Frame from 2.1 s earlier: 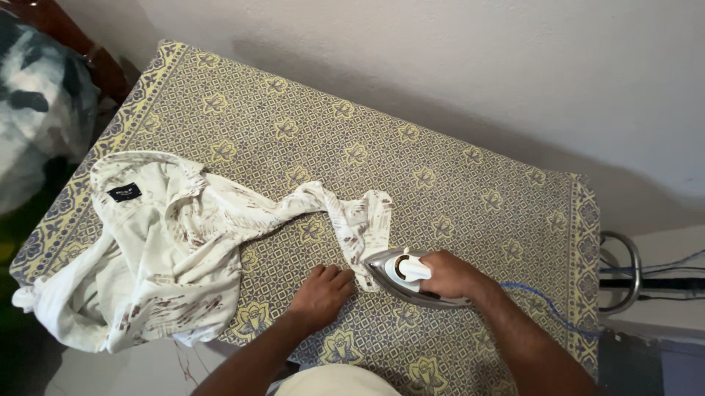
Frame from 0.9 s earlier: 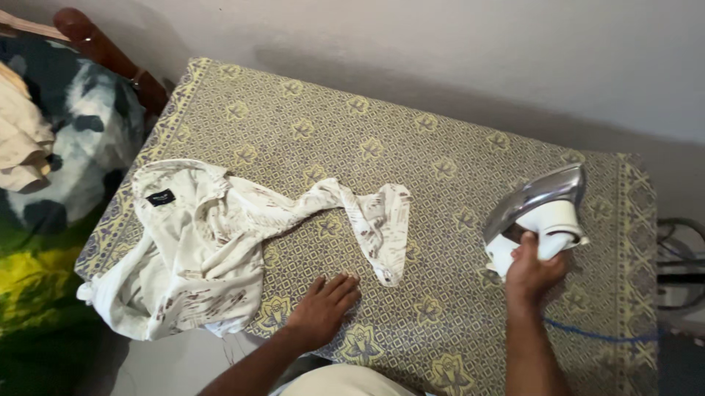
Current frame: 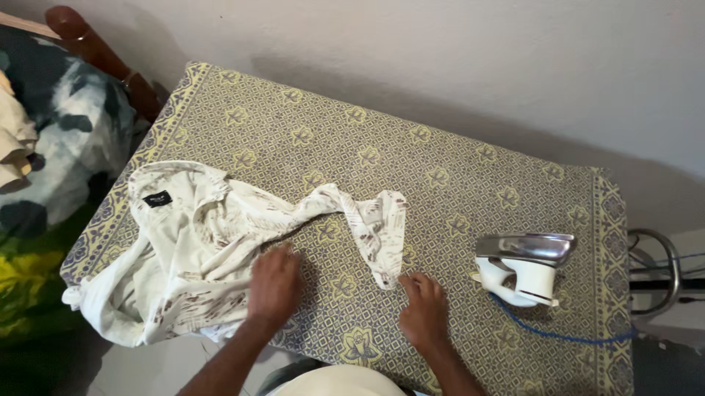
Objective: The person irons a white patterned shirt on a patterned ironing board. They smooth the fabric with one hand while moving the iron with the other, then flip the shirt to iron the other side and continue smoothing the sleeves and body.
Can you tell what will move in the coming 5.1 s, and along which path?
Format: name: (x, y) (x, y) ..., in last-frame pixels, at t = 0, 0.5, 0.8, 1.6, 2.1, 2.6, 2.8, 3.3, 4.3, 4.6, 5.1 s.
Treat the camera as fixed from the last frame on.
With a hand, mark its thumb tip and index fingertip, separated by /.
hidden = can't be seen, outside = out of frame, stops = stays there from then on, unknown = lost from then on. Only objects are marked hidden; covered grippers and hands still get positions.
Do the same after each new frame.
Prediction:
white and chrome clothes iron: (523, 267) (523, 267) (523, 267) (523, 267) (528, 267) (583, 279) (615, 295) stops
white patterned shirt: (204, 247) (193, 247) (190, 244) (202, 247) (209, 245) (227, 245) (231, 240) (229, 237) (229, 245) (229, 237) (226, 238)
left hand: (294, 274)/(297, 256) (204, 270)/(208, 259) (185, 270)/(174, 250) (244, 265)/(243, 252) (328, 288)/(326, 267) (394, 281)/(392, 275) (409, 278)/(407, 271) (447, 277)/(451, 261) (240, 215)/(239, 204) (267, 205)/(277, 192) (252, 188)/(252, 190)
right hand: (412, 308)/(402, 279) (398, 267)/(398, 261) (385, 298)/(388, 265) (436, 276)/(442, 262) (511, 301)/(542, 295) (572, 293)/(589, 281) (605, 310)/(628, 295) (564, 334)/(581, 336) (480, 296)/(493, 291) (472, 303)/(490, 294) (434, 264)/(429, 240)

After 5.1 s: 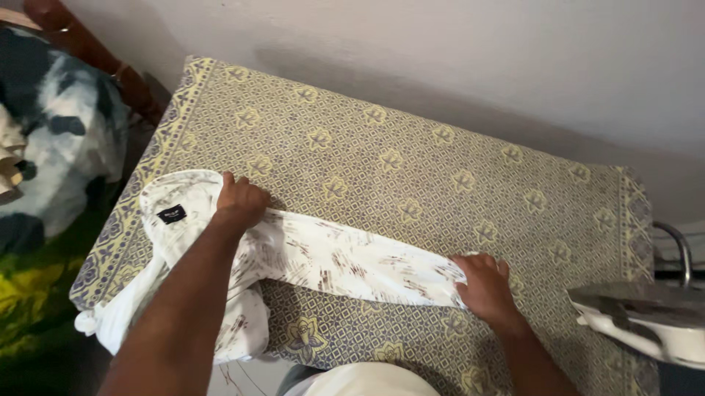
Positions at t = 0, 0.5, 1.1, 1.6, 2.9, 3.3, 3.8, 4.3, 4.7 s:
white patterned shirt: (237, 262) (240, 274) (239, 286) (239, 281) (258, 249) (258, 246) (261, 247) (258, 249) (255, 247)
left hand: (260, 202)/(260, 203) (253, 220)/(242, 212) (228, 308)/(235, 293) (221, 289)/(229, 281) (286, 262)/(295, 248) (288, 258)/(299, 248) (281, 245)/(293, 239) (290, 248)/(295, 242) (290, 248)/(296, 243)
right hand: (457, 283)/(452, 257) (555, 260)/(556, 247) (482, 322)/(480, 298) (490, 323)/(479, 312) (534, 283)/(531, 271) (505, 308)/(518, 306) (531, 290)/(546, 279) (498, 298)/(497, 289) (490, 300)/(489, 293)

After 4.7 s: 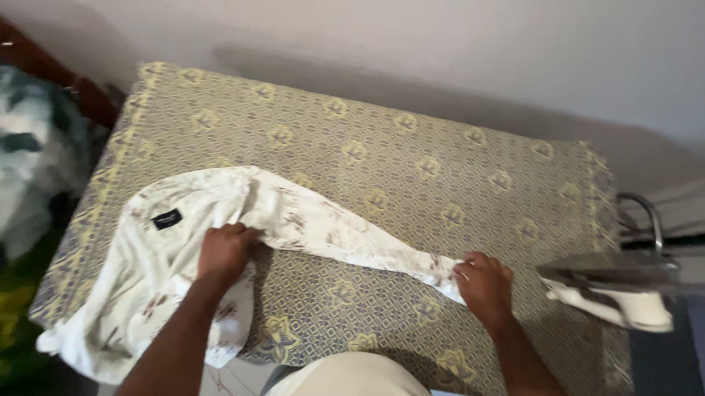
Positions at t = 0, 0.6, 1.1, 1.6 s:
white patterned shirt: (215, 244) (213, 246) (198, 247) (203, 250)
left hand: (252, 243)/(259, 237) (262, 255)/(261, 246) (252, 248)/(258, 237) (245, 252)/(252, 241)
right hand: (457, 276)/(456, 269) (459, 279)/(457, 273) (498, 263)/(499, 255) (491, 280)/(492, 271)

